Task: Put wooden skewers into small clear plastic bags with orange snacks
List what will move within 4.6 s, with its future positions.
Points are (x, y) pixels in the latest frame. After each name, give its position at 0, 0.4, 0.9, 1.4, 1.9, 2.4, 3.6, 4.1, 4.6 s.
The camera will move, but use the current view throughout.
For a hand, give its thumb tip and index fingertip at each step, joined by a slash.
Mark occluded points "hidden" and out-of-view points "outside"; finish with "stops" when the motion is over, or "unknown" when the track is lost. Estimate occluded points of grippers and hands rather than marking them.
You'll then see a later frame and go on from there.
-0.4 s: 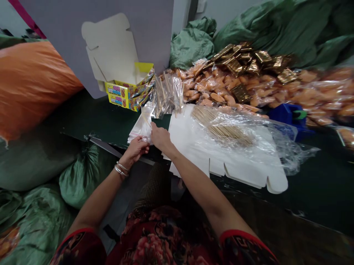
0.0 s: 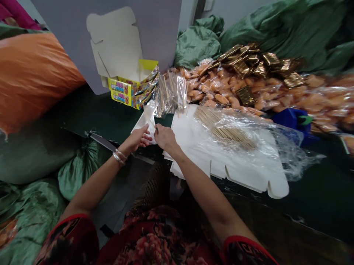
small bunch of wooden skewers: (146, 124) (141, 121) (135, 117) (129, 117) (118, 107) (151, 137) (145, 183) (134, 170) (34, 227)
small clear plastic bag: (148, 121) (151, 119) (135, 117) (129, 117) (118, 107) (150, 136) (142, 181) (131, 169) (32, 229)
small clear plastic bag: hidden hidden hidden hidden (110, 115) (119, 131) (74, 244) hidden hidden
left hand: (148, 125)/(148, 133) (159, 139)/(154, 138) (128, 123)/(127, 123) (119, 111)/(117, 114) (103, 93)/(106, 88) (138, 103)/(136, 96) (77, 225)/(77, 226) outside outside
right hand: (157, 132)/(156, 130) (147, 123)/(154, 118) (144, 128)/(148, 117) (142, 125)/(143, 113) (143, 126)/(140, 121) (138, 119)/(137, 121) (139, 189)/(145, 189) (131, 179)/(136, 177) (26, 246)/(37, 237)

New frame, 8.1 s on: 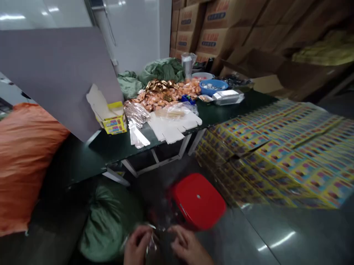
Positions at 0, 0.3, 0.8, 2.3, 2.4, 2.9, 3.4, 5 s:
small bunch of wooden skewers: (179, 236) (169, 173) hidden (199, 140) (199, 137) (188, 139) (178, 137) (178, 133)
small clear plastic bag: (175, 231) (169, 172) (173, 135) (198, 139) (198, 136) (187, 139) (175, 137) (178, 133)
small clear plastic bag: (152, 240) (134, 122) (146, 116) (162, 131) hidden hidden hidden hidden
left hand: (146, 214)/(147, 214) (138, 131)/(140, 132) (146, 122)/(147, 127) (154, 128)/(153, 130) (153, 124)/(152, 125) (150, 123)/(150, 124) (148, 118)/(147, 116) unknown
right hand: (173, 246)/(169, 238) (163, 177)/(164, 181) (168, 134)/(168, 142) (195, 142)/(194, 145) (196, 139)/(195, 142) (185, 141)/(186, 143) (176, 139)/(178, 140) (176, 134)/(176, 136)

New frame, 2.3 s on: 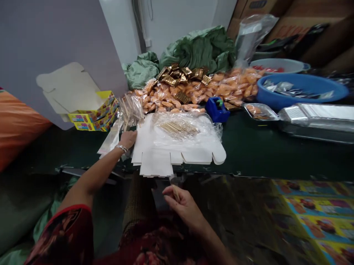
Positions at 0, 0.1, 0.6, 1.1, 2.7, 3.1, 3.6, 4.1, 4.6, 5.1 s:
small bunch of wooden skewers: (176, 194) (180, 188) (156, 181) (142, 168) (152, 158) (154, 160) (155, 181) (162, 182) (159, 196) (156, 189)
small clear plastic bag: (175, 190) (179, 185) (155, 180) (139, 166) (151, 158) (153, 160) (155, 178) (162, 182) (158, 194) (156, 188)
left hand: (134, 134)/(136, 135) (137, 128)/(137, 128) (137, 124)/(138, 125) (139, 116)/(141, 113) unknown
right hand: (163, 196)/(163, 197) (167, 191)/(167, 192) (147, 181)/(150, 185) (137, 171)/(139, 173) (144, 161)/(146, 163) (143, 161)/(147, 158) (154, 154)/(154, 155) (160, 161)/(156, 162) (160, 169)/(157, 171) (159, 177)/(154, 180)

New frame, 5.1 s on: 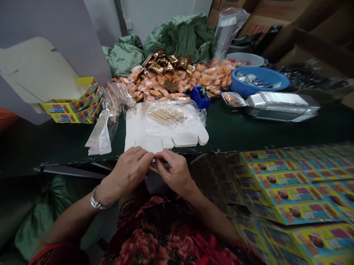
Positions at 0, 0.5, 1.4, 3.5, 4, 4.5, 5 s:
small bunch of wooden skewers: (154, 169) (148, 179) (123, 155) (120, 145) (120, 145) (129, 145) (121, 155)
small clear plastic bag: (154, 168) (148, 178) (122, 154) (120, 145) (120, 145) (127, 144) (120, 153)
bunch of bagged skewers: hidden hidden hidden hidden (106, 99) (98, 113) (98, 120)
left hand: (147, 161)/(151, 163) (75, 167)/(75, 166) (100, 136)/(103, 134) unknown
right hand: (157, 158)/(152, 161) (149, 160)/(148, 164) (97, 143)/(90, 140) (98, 133)/(98, 135) (97, 134)/(97, 135) (103, 127)/(99, 125) (109, 125)/(110, 119)

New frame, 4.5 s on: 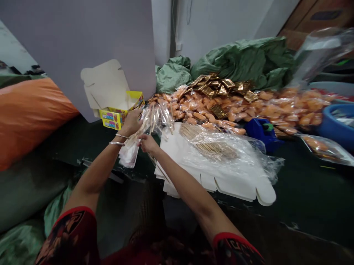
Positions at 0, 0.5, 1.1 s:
small bunch of wooden skewers: (160, 169) (158, 189) (197, 213)
small clear plastic bag: (159, 167) (158, 185) (197, 211)
left hand: (142, 122)/(143, 115) (150, 150)/(148, 150) (166, 176)/(166, 175)
right hand: (140, 142)/(137, 139) (153, 150)/(155, 142) (191, 180)/(185, 179)

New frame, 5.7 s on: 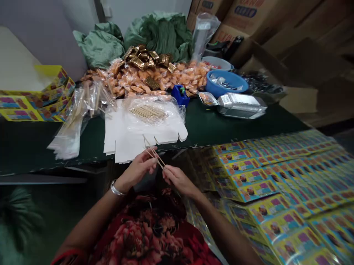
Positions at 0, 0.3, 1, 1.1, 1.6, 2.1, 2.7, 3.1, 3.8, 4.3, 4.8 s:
small bunch of wooden skewers: (157, 158) (105, 144) (95, 134) (94, 136) (99, 152) (91, 149) (93, 123) (88, 129) (108, 128) (109, 153) (103, 147)
left hand: (158, 158)/(159, 152) (112, 144)/(115, 148) (101, 144)/(106, 144) (97, 148)/(101, 150) (64, 153)/(63, 157) (73, 156)/(70, 152) (57, 157)/(65, 152) (54, 121)/(60, 116) (95, 156)/(96, 151) (97, 155)/(96, 150) (104, 154)/(100, 148)
right hand: (164, 167)/(166, 178) (130, 160)/(129, 162) (89, 138)/(87, 141) (90, 139)/(90, 143) (95, 149)/(100, 153) (92, 149)/(95, 153) (90, 131)/(93, 132) (78, 138)/(84, 138) (98, 123)/(102, 129) (109, 154)/(116, 156) (105, 150)/(107, 149)

